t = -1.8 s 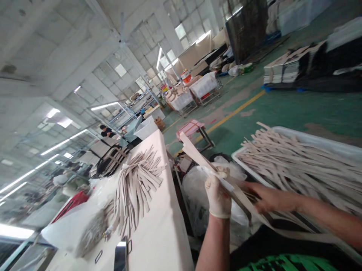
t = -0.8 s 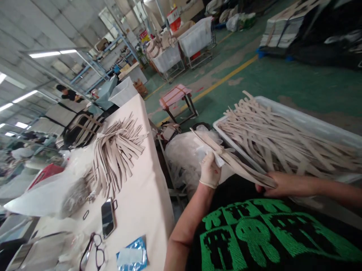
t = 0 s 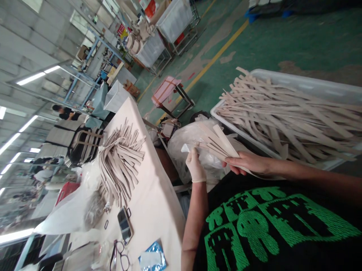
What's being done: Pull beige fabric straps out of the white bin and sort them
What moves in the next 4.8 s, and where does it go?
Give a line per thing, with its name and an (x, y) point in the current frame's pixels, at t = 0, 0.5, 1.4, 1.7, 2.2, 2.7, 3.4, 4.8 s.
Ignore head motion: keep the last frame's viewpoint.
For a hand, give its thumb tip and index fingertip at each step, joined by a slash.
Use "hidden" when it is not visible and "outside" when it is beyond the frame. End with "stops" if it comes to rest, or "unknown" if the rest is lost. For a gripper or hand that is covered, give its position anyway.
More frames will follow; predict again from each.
bunch of beige fabric straps: (227, 150) (233, 144) (227, 145) (240, 146) (249, 136) (248, 134) (234, 131) (243, 134)
small white plastic scrap: (186, 148) (189, 149) (200, 148) (199, 148) hidden hidden hidden hidden
left hand: (194, 147)/(197, 145) (189, 145)/(194, 147) (211, 146)/(212, 148) (210, 144)/(211, 149) (235, 137)/(235, 140) (236, 140)/(235, 144) (230, 142)/(230, 144) (224, 140)/(226, 143)
right hand: (222, 159)/(224, 168) (230, 158)/(239, 169) (226, 160)/(234, 168) (241, 163)/(243, 165) (249, 153)/(250, 159) (247, 151)/(248, 159) (239, 149)/(242, 155) (240, 144)/(235, 146)

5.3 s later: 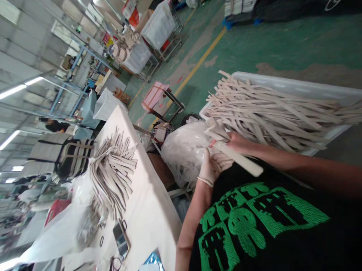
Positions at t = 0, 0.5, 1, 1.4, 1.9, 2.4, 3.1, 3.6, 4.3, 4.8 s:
bunch of beige fabric straps: (225, 143) (251, 139) (215, 139) (220, 111) (225, 109) (243, 100) (263, 58) (291, 63) (209, 155) (215, 164)
left hand: (207, 145)/(223, 152) (185, 149)/(185, 142) (212, 144)/(217, 146) (220, 152)/(226, 158) (227, 156)/(230, 163) (234, 158)/(234, 168) (204, 152)/(209, 151) (207, 156)/(210, 157) (223, 149)/(234, 154) (209, 153)/(210, 158)
right hand: (212, 147)/(213, 148) (250, 158)/(264, 166) (215, 154)/(223, 158) (213, 127)/(220, 128) (218, 126)/(227, 127) (231, 118)/(244, 119) (261, 75)/(268, 79) (317, 93)/(310, 100) (216, 171)/(221, 176) (226, 129)/(227, 125)

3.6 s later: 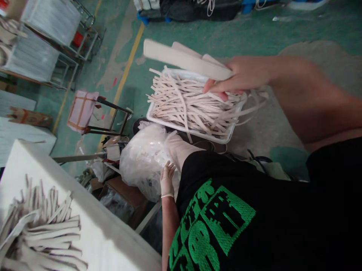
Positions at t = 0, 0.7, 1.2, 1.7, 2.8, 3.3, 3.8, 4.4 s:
bunch of beige fabric straps: (195, 64) (164, 167) (174, 172) (172, 168) (169, 165) (171, 156) (172, 150) (167, 164)
left hand: (165, 164)/(169, 161) (173, 158)/(185, 155) (164, 163)/(168, 166) (156, 158)/(163, 160) (160, 166)/(169, 164) (169, 158)/(176, 160) (164, 186)/(162, 187) (149, 182)/(153, 183)
right hand: (220, 90)/(218, 96) (175, 181)/(181, 183) (174, 128)/(174, 124) (181, 130)/(181, 129) (166, 171)/(172, 173) (167, 169)/(178, 169) (169, 158)/(175, 157) (161, 172)/(169, 173)

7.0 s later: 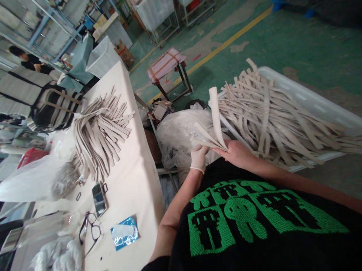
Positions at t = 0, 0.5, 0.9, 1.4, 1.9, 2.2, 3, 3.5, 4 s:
bunch of beige fabric straps: (215, 137) (223, 136) (233, 141) (227, 143) (221, 142) (226, 143) (228, 139) (270, 128) (266, 132)
left hand: (209, 143)/(208, 145) (213, 140)/(217, 144) (200, 137)/(203, 141) (199, 134)/(202, 137) (202, 136)/(204, 139) (199, 136)/(205, 140) (217, 135)/(218, 140) (257, 125)/(253, 131) (252, 124)/(248, 129)
right hand: (212, 148)/(213, 150) (215, 145)/(223, 152) (224, 151)/(229, 161) (225, 151)/(230, 163) (226, 152)/(228, 158) (227, 151)/(232, 160) (225, 149)/(229, 160) (257, 139)/(251, 149) (254, 141)/(248, 152)

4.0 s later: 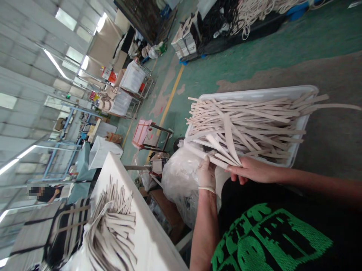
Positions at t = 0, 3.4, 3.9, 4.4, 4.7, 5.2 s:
bunch of beige fabric straps: (226, 154) (235, 160) (211, 148) (215, 134) (217, 134) (282, 91)
left hand: (211, 155)/(215, 157) (167, 173)/(176, 163) (221, 176)/(218, 162) (233, 174)/(237, 169) (226, 161)/(234, 163) (238, 176)/(239, 171)
right hand: (223, 168)/(231, 176) (233, 178)/(247, 191) (204, 166)/(213, 165) (207, 152)/(213, 151) (211, 149)/(225, 152) (255, 103)/(260, 105)

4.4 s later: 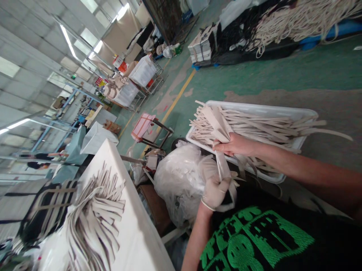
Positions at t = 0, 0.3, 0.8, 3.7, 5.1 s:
bunch of beige fabric straps: (221, 135) (224, 135) (291, 106) (187, 160) (192, 159)
left hand: (233, 175)/(235, 172) (229, 162)/(235, 165) (235, 180)/(236, 176) (190, 193)/(192, 190) (191, 176)/(196, 179)
right hand: (211, 151)/(216, 151) (216, 148)/(229, 153) (265, 113)/(269, 115) (190, 176)/(196, 179) (192, 174)/(206, 178)

